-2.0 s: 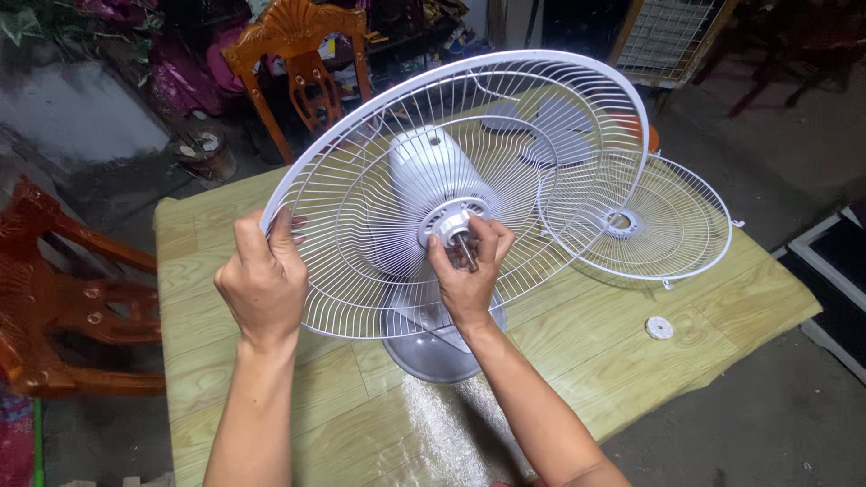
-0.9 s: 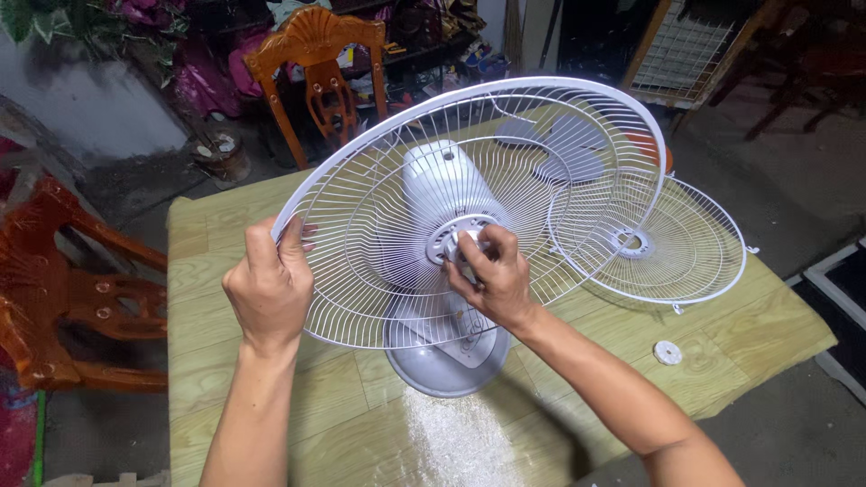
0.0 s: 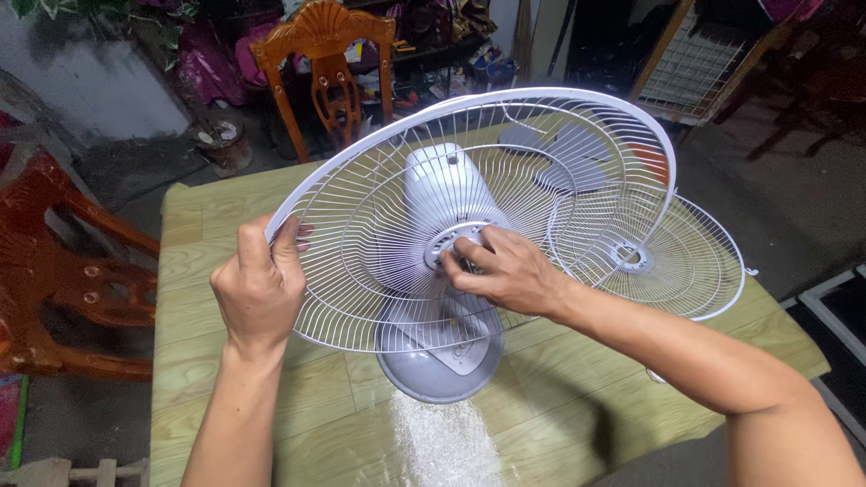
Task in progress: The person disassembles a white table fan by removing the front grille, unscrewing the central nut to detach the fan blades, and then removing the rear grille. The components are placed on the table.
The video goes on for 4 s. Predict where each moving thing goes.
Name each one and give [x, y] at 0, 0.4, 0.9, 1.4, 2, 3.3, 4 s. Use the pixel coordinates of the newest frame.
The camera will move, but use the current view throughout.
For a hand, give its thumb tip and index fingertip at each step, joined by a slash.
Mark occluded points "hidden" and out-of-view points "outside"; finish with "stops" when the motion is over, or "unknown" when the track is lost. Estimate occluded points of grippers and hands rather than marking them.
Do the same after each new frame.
left hand: [292, 221]/[280, 221] [296, 223]/[284, 224] [291, 221]/[281, 226] [292, 223]/[281, 223] [289, 220]/[278, 218] [302, 263]/[291, 250] [304, 258]/[300, 246]
right hand: [465, 269]/[445, 265] [501, 278]/[503, 270] [438, 246]/[480, 245] [439, 250]/[478, 237] [435, 264]/[468, 240] [488, 243]/[453, 259] [452, 238]/[481, 246]

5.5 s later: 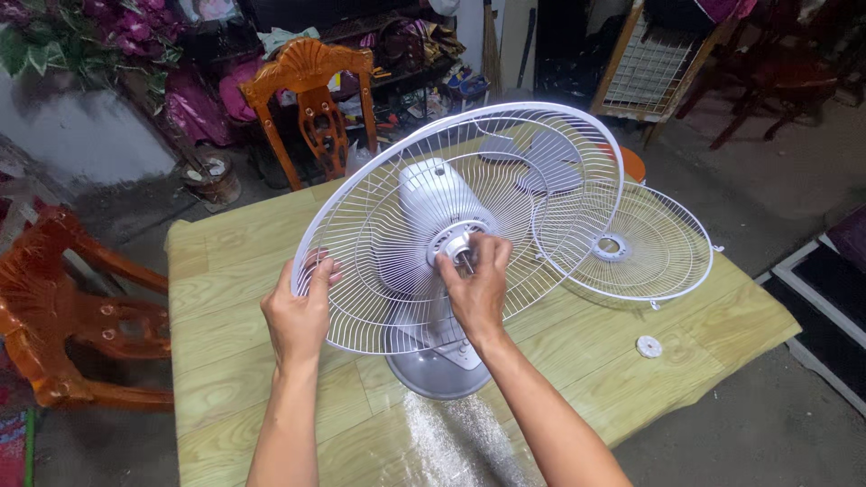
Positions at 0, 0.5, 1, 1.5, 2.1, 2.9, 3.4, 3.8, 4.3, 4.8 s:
right hand: [438, 257]/[469, 237] [443, 266]/[458, 241] [459, 236]/[457, 260] [457, 232]/[478, 245] [446, 246]/[478, 242] [447, 270]/[448, 242] [453, 251]/[461, 252] [490, 238]/[461, 253] [445, 244]/[482, 235] [444, 248]/[480, 238]

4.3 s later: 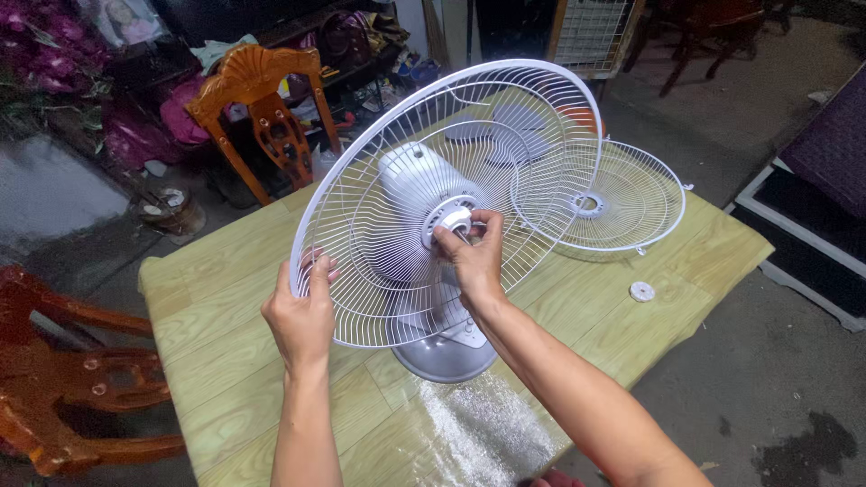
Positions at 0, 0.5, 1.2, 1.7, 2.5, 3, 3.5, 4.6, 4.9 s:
right hand: [437, 229]/[471, 214] [436, 232]/[470, 217] [434, 239]/[457, 217] [436, 247]/[456, 217] [468, 229]/[487, 222] [448, 215]/[462, 233] [443, 214]/[468, 218] [431, 225]/[471, 217] [431, 234]/[468, 218]

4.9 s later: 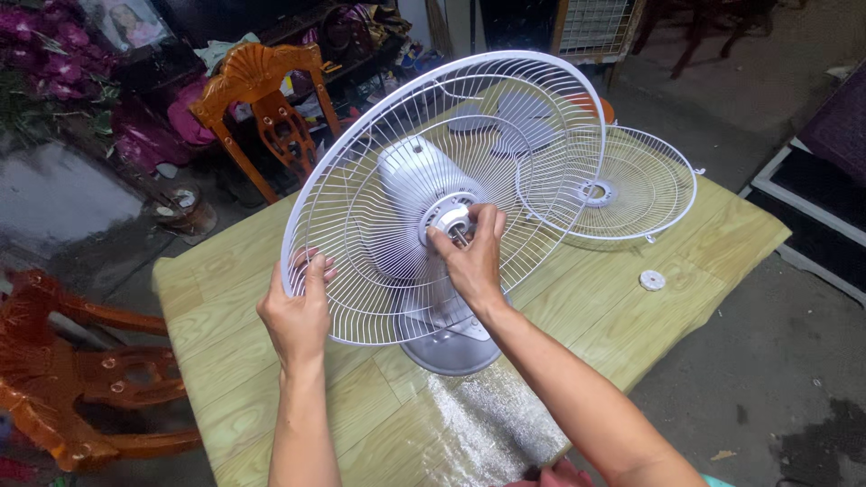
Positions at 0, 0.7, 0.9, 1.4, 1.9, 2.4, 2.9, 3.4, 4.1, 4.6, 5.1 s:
right hand: [430, 230]/[468, 212] [440, 247]/[446, 217] [440, 248]/[470, 204] [458, 209]/[445, 221] [448, 214]/[475, 218] [440, 226]/[470, 217] [433, 236]/[460, 215] [452, 247]/[443, 229] [479, 224]/[471, 228] [440, 225]/[472, 215] [437, 236]/[467, 211]

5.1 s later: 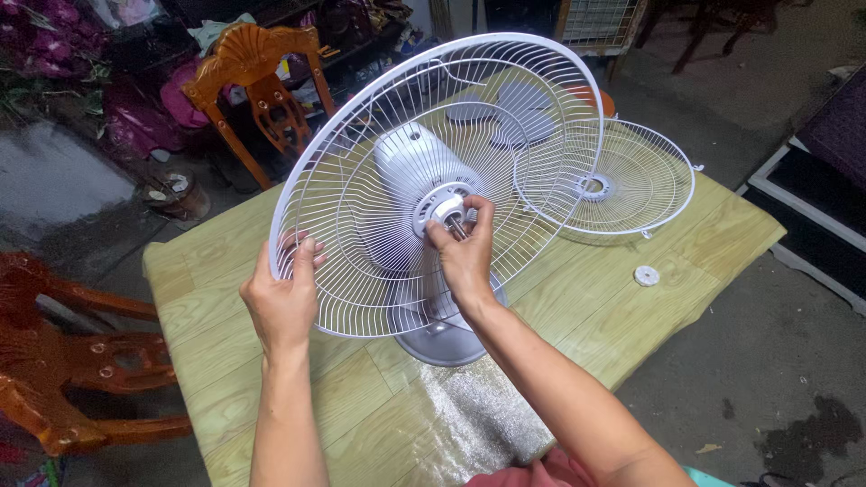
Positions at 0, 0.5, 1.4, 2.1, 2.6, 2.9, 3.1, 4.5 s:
right hand: [432, 224]/[463, 200] [430, 228]/[458, 196] [436, 231]/[471, 197] [469, 191]/[423, 233] [455, 199]/[440, 237] [454, 199]/[451, 239] [454, 196]/[451, 235] [437, 233]/[455, 194]

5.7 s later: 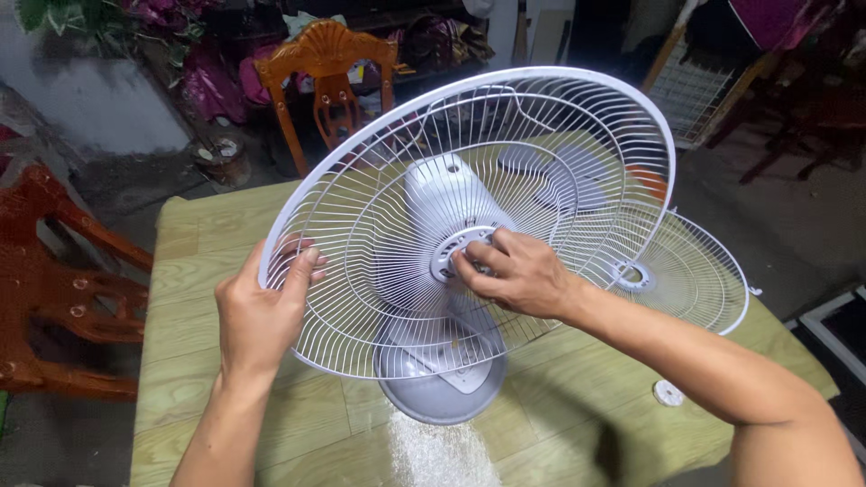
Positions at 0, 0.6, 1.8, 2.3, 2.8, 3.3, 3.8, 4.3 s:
right hand: [463, 281]/[452, 260] [470, 289]/[491, 247] [444, 275]/[477, 247] [449, 284]/[462, 253] [471, 288]/[450, 273] [468, 270]/[494, 268] [448, 257]/[485, 255] [443, 281]/[469, 255]

